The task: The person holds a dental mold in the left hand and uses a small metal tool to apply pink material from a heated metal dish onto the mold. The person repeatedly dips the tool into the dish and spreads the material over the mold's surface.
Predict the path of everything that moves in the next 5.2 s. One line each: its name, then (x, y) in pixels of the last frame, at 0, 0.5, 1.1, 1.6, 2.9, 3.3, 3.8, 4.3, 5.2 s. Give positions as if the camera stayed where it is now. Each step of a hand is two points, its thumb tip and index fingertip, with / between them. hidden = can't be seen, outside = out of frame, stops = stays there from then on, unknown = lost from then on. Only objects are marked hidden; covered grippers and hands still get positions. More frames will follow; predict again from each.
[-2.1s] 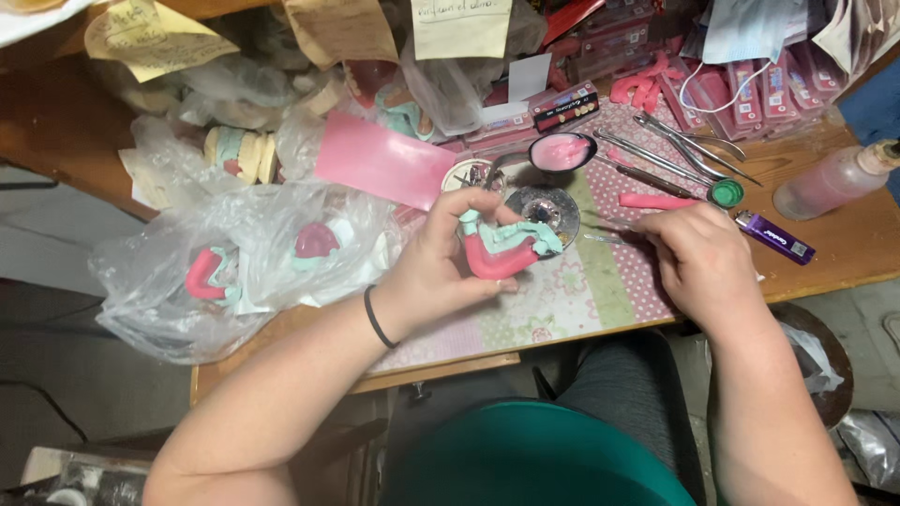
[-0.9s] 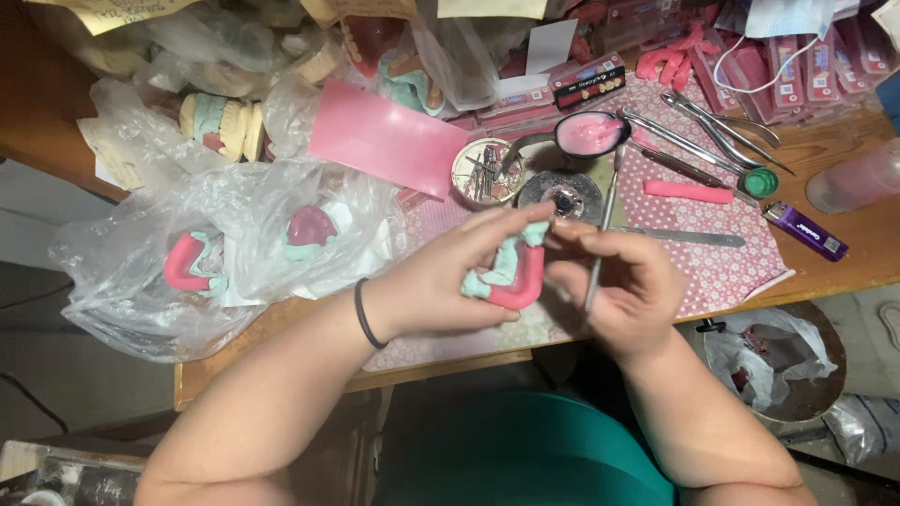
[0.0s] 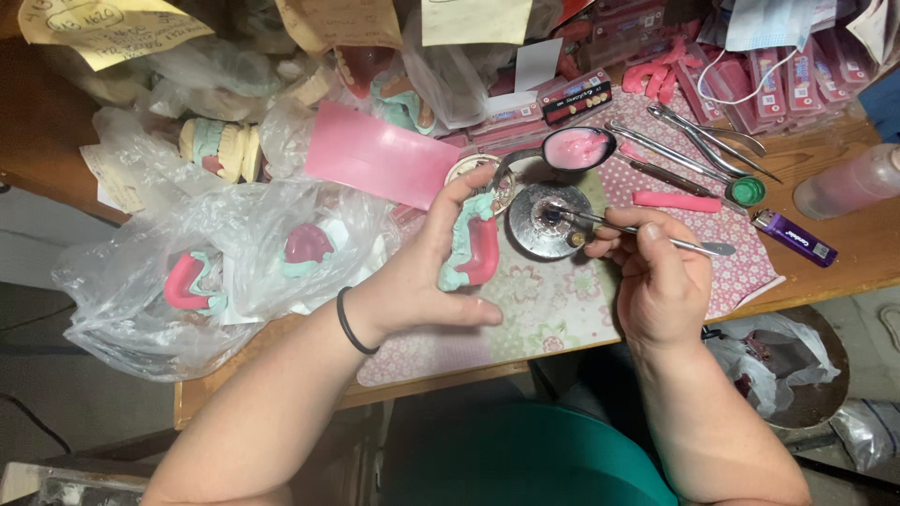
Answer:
left hand: (501, 315)/(489, 173) (489, 306)/(490, 187) (490, 311)/(493, 190) (493, 318)/(500, 198) (503, 314)/(487, 204) (506, 312)/(480, 216) stops

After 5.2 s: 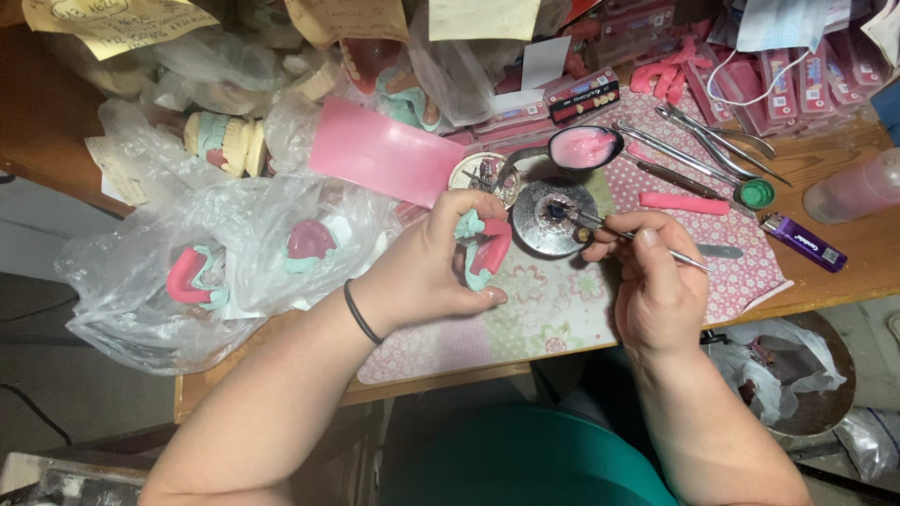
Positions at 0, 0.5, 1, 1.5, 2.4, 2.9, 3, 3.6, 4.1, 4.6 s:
slim metal wax spatula: (630, 238) (629, 236) (630, 240) (579, 277) (582, 275) (579, 274) (570, 287) (569, 276) (564, 285) (565, 292)
right hand: (641, 236)/(613, 224) (642, 234)/(614, 223) (640, 239)/(611, 226) (574, 287)/(554, 276) (577, 284)/(554, 274) (577, 283)/(555, 272) (565, 294)/(544, 283) (567, 282)/(547, 272) (553, 290)/(536, 279) (562, 299)/(540, 291)

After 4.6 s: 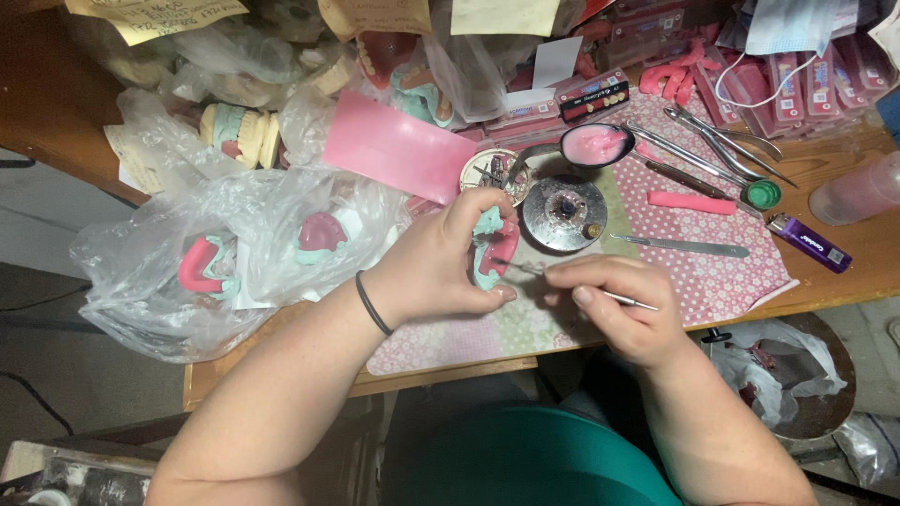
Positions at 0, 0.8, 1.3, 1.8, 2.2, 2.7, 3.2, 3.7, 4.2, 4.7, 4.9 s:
slim metal wax spatula: (577, 284) (583, 280) (636, 248) (642, 236) (642, 237) (643, 238) (644, 239) (645, 239) (640, 260) (584, 279) (583, 280)
left hand: (505, 291)/(508, 204) (505, 290)/(506, 204) (503, 289)/(499, 202) (507, 302)/(489, 205) (509, 299)/(494, 206) (507, 293)/(498, 203) (503, 309)/(506, 207) (506, 301)/(506, 206) (505, 294)/(512, 206) stops
right hand: (574, 291)/(551, 283) (579, 285)/(558, 275) (640, 242)/(611, 228) (645, 230)/(624, 219) (645, 231)/(625, 221) (646, 232)/(626, 222) (646, 231)/(625, 223) (647, 232)/(626, 223) (631, 257)/(607, 242) (578, 289)/(557, 273) (580, 289)/(559, 275)

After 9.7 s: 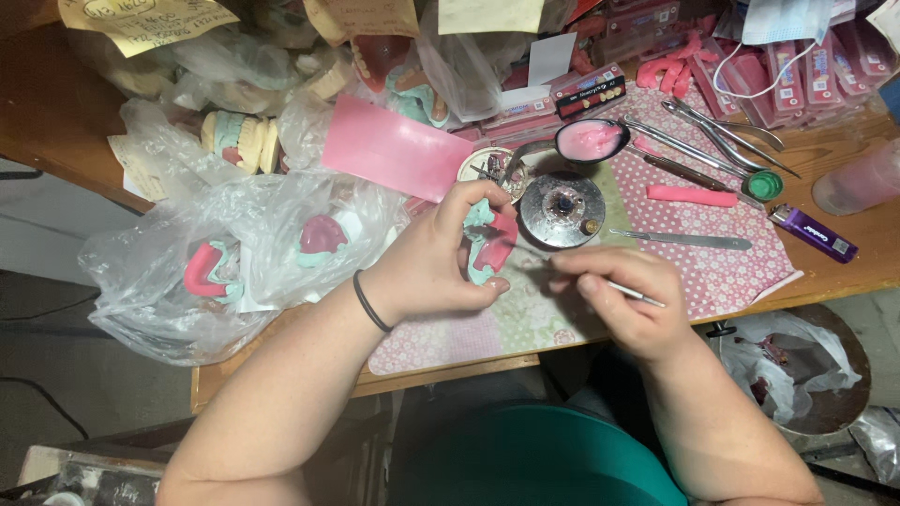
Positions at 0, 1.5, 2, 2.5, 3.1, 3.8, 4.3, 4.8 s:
teal dental mold with pink wax rim: (489, 240) (498, 252) (510, 273) (527, 266) (543, 265) (525, 252) (501, 227) (491, 215)
slim metal wax spatula: (591, 275) (599, 243) (580, 251) (645, 244) (656, 250) (649, 264) (663, 254) (628, 268)
round metal alcohol burner: (562, 209) (562, 209) (562, 209) (562, 209) (562, 209) (562, 209) (562, 209) (575, 188)
left hand: (501, 290)/(503, 200) (499, 316)/(517, 201) (490, 318)/(532, 220) (505, 303)/(519, 215) (519, 314)/(533, 226) (510, 273)/(530, 225) (493, 262)/(499, 182) (489, 250)/(485, 170)
right hand: (580, 279)/(557, 266) (545, 294)/(571, 260) (519, 305)/(555, 269) (546, 296)/(614, 265) (556, 284)/(624, 269) (627, 276)/(622, 258) (651, 246)/(611, 260) (637, 254)/(603, 274)

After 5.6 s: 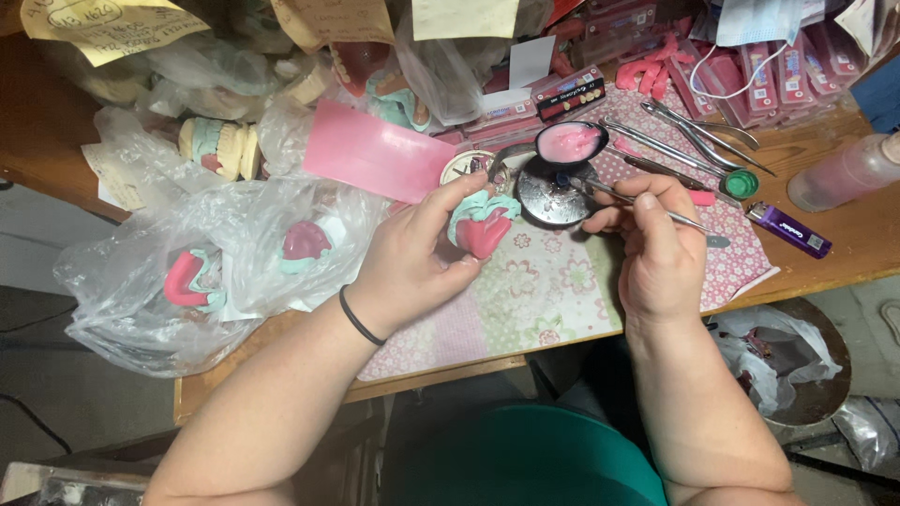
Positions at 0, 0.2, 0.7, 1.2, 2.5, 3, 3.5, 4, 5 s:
slim metal wax spatula: (638, 205) (638, 203) (640, 202) (658, 197) (594, 253) (570, 264) (627, 205) stops
left hand: (473, 259)/(480, 181) (472, 256)/(479, 179) (468, 254)/(485, 186) (470, 258)/(486, 189) (471, 259)/(491, 194) (473, 258)/(490, 193) (471, 253)/(479, 182) (491, 255)/(476, 177) (482, 255)/(477, 179)
right hand: (644, 200)/(626, 188) (646, 197)/(628, 187) (643, 198)/(627, 186) (665, 189)/(643, 178) (582, 261)/(561, 247) (564, 269)/(547, 256) (630, 201)/(607, 186) (630, 200)/(607, 190) (633, 202)/(613, 192)

